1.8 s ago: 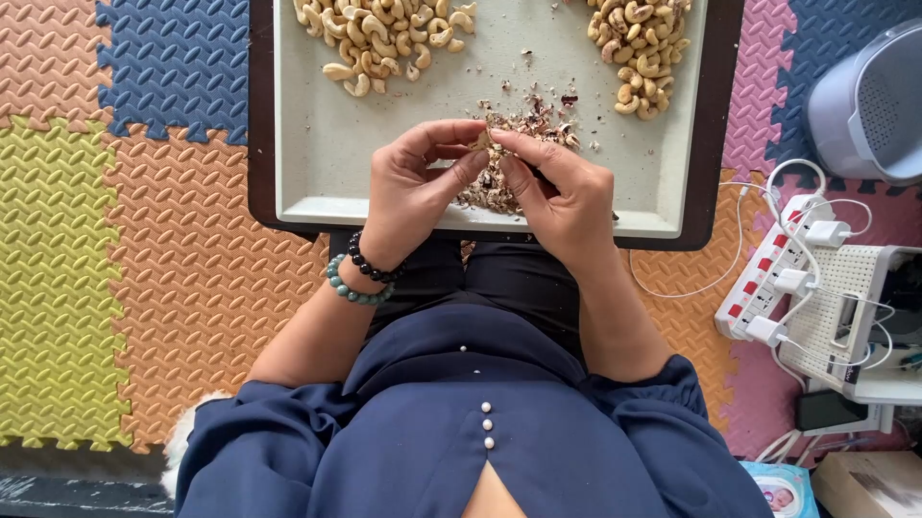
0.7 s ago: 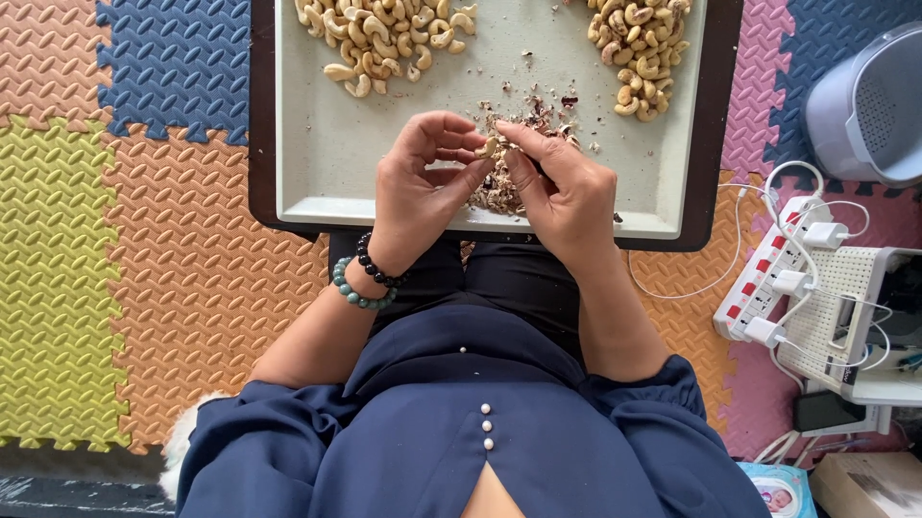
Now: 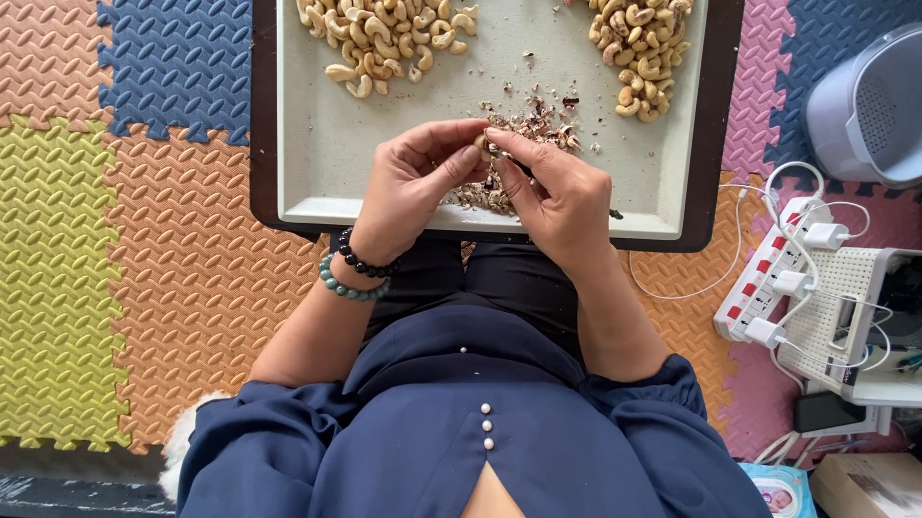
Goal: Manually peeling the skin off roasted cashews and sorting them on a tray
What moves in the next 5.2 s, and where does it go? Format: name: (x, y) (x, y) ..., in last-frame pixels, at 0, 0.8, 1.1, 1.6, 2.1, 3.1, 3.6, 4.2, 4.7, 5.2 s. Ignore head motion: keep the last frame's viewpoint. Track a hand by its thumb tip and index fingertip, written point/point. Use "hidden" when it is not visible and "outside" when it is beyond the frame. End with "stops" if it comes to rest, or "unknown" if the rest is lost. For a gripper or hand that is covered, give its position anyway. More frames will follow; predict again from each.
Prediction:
small black-handled peeling knife: (536, 178) (542, 179) (545, 180) (537, 189) (549, 173) (540, 178) (560, 179) (588, 186) (590, 178) (596, 146)
left hand: (474, 149)/(479, 125) (474, 146)/(479, 119) (474, 149)/(479, 123) (472, 152)/(476, 129) (472, 147)/(474, 122) (476, 151)/(482, 126) (473, 143)/(473, 134) (422, 12)/outside (527, 0)/(522, 4) (523, 135)/(529, 119)
right hand: (498, 156)/(488, 134) (497, 155)/(489, 135) (495, 157)/(488, 132) (497, 155)/(483, 137) (511, 155)/(500, 126) (503, 160)/(491, 135) (526, 148)/(511, 123) (556, 162)/(551, 137) (556, 162)/(563, 130) (529, 137)/(605, 58)

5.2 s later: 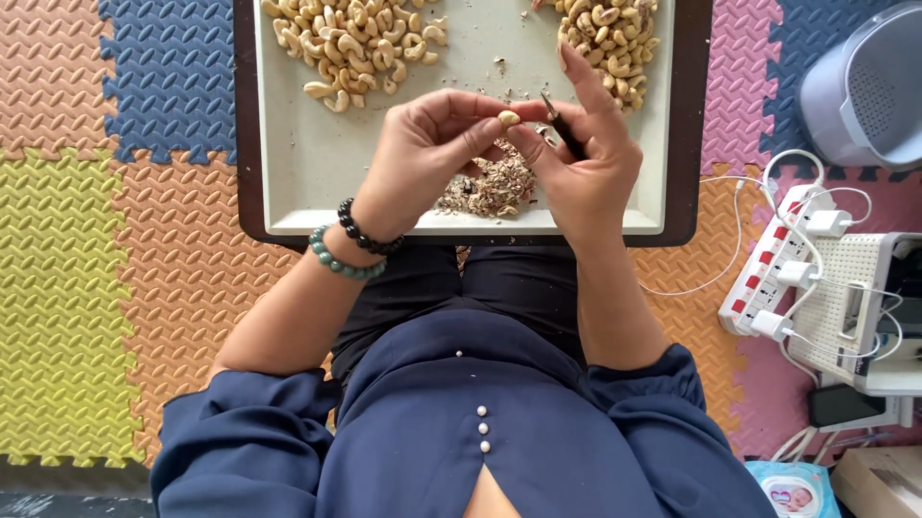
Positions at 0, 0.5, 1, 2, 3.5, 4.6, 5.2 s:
small black-handled peeling knife: (571, 140) (561, 140) (538, 172) (517, 166) (516, 165) (535, 167) (532, 176)
roasted cashew: (509, 118) (500, 122) (476, 122) (477, 136) stops
left hand: (497, 132)/(503, 116) (493, 140)/(487, 116) (461, 127)/(479, 98) (474, 148)/(476, 118) (470, 146)/(467, 116) stops
right hand: (506, 134)/(571, 52) (498, 138)/(549, 60) (492, 156)/(497, 111) (490, 145)/(480, 118) (484, 148)/(473, 120) (497, 137)/(485, 117) (494, 140)/(480, 123)

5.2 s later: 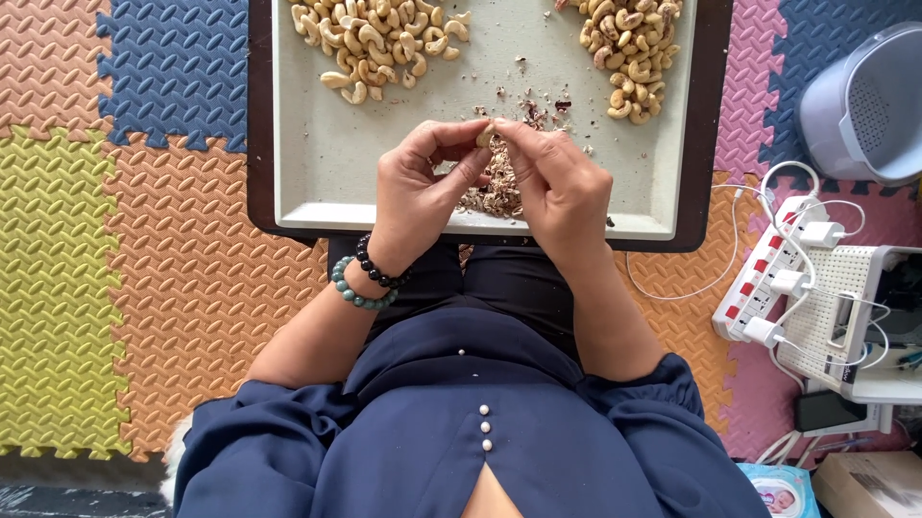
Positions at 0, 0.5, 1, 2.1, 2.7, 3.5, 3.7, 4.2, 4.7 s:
small black-handled peeling knife: (547, 181) (544, 185) (550, 177) (542, 173) (539, 182) (561, 170) (548, 173) (554, 173) (629, 171)
left hand: (488, 151)/(484, 124) (488, 147)/(481, 121) (469, 127)/(481, 107) (475, 135)/(484, 123) (475, 139)/(480, 123) (471, 138)/(489, 123) (470, 135)/(489, 117) (481, 145)/(495, 128) (469, 34)/(476, 10)
right hand: (510, 143)/(498, 126) (506, 146)/(490, 123) (512, 145)/(503, 117) (512, 145)/(501, 122) (505, 147)/(489, 121) (520, 139)/(508, 113) (509, 152)/(506, 120) (517, 140)/(504, 129) (605, 149)/(604, 125)

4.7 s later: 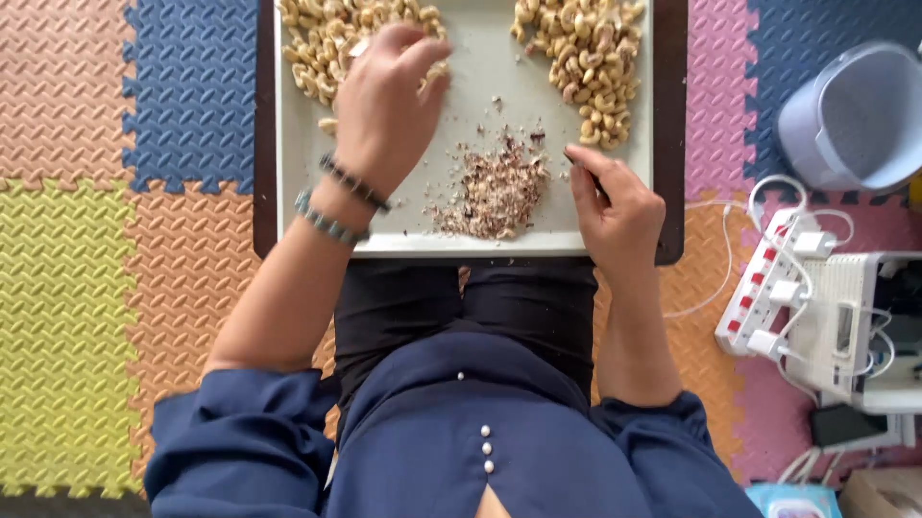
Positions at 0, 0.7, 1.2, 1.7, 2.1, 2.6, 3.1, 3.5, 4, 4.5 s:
small black-handled peeling knife: (601, 191) (581, 180) (581, 191) (578, 186) (578, 181) (574, 196) stops
left hand: (443, 72)/(448, 51) (498, 48)/(497, 68) (476, 171)/(483, 156) (481, 176)/(486, 160) (482, 179)/(490, 162) (476, 184)/(479, 170) (481, 187)/(486, 163) (481, 196)/(486, 175) (467, 184)/(475, 168) (458, 179)/(475, 165)
right hand: (576, 172)/(574, 150) (560, 170)/(557, 146) (552, 175)/(548, 158) (549, 173)/(546, 156) (548, 165)/(546, 151) (548, 181)/(542, 165) (547, 178)/(544, 158) (542, 182)/(540, 159) stops

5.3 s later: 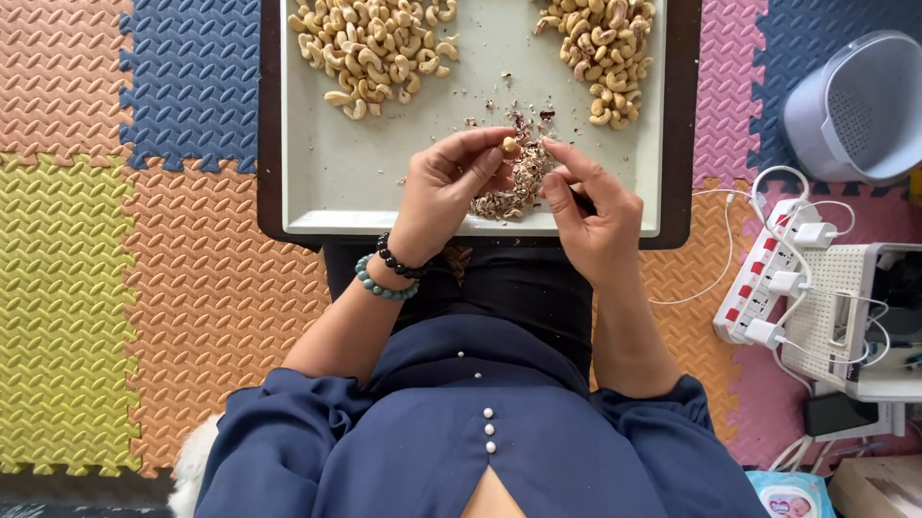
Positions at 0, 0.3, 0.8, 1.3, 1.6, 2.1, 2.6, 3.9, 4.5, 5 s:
small black-handled peeling knife: (582, 200) (563, 199) (559, 197) (554, 196) (554, 198) (557, 189) (556, 196) (558, 192) (551, 193) (547, 198)
roasted cashew: (510, 145) (511, 156) (501, 156) (502, 156) (505, 156) (506, 150) (504, 153) (497, 150) (498, 156) (491, 155)
left hand: (497, 152)/(507, 129) (498, 165)/(504, 145) (486, 151)/(493, 142) (498, 167)/(499, 137) (500, 167)/(506, 137) (501, 162)/(503, 136) (495, 157)/(501, 140) (491, 163)/(497, 134) (493, 166)/(500, 136) (484, 162)/(491, 140)
right hand: (544, 174)/(544, 142) (528, 176)/(520, 152) (524, 179)/(514, 158) (520, 173)/(512, 155) (518, 175)/(512, 155) (519, 168)/(516, 137) (523, 163)/(513, 145) (518, 170)/(517, 140) (509, 171)/(505, 143) (508, 161)/(497, 146)

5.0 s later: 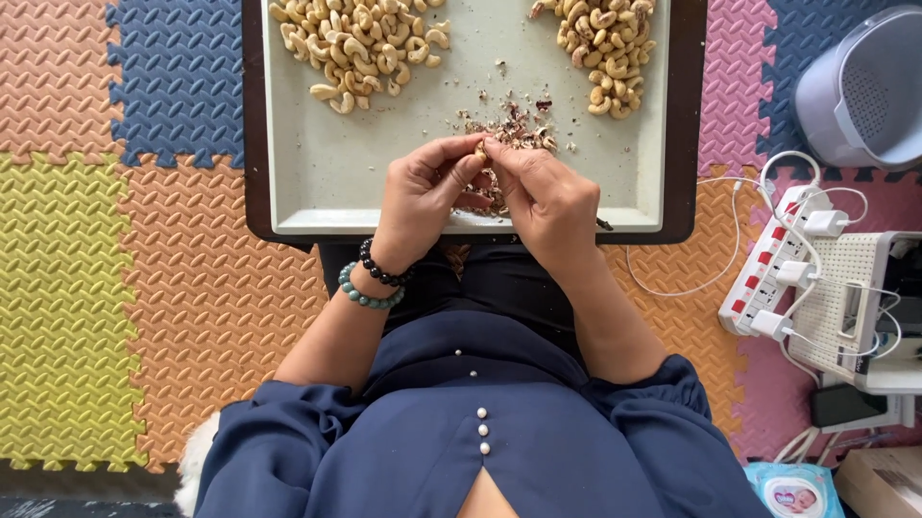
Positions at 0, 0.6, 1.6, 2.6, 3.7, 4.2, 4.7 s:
small black-handled peeling knife: (534, 197) (528, 191) (532, 184) (516, 198) (533, 189) (547, 182) (536, 189)
left hand: (472, 159)/(480, 135) (470, 164)/(478, 135) (474, 155)/(473, 130) (470, 155)/(461, 131) (470, 161)/(476, 130) (468, 157)/(479, 142) (478, 164)/(480, 144)

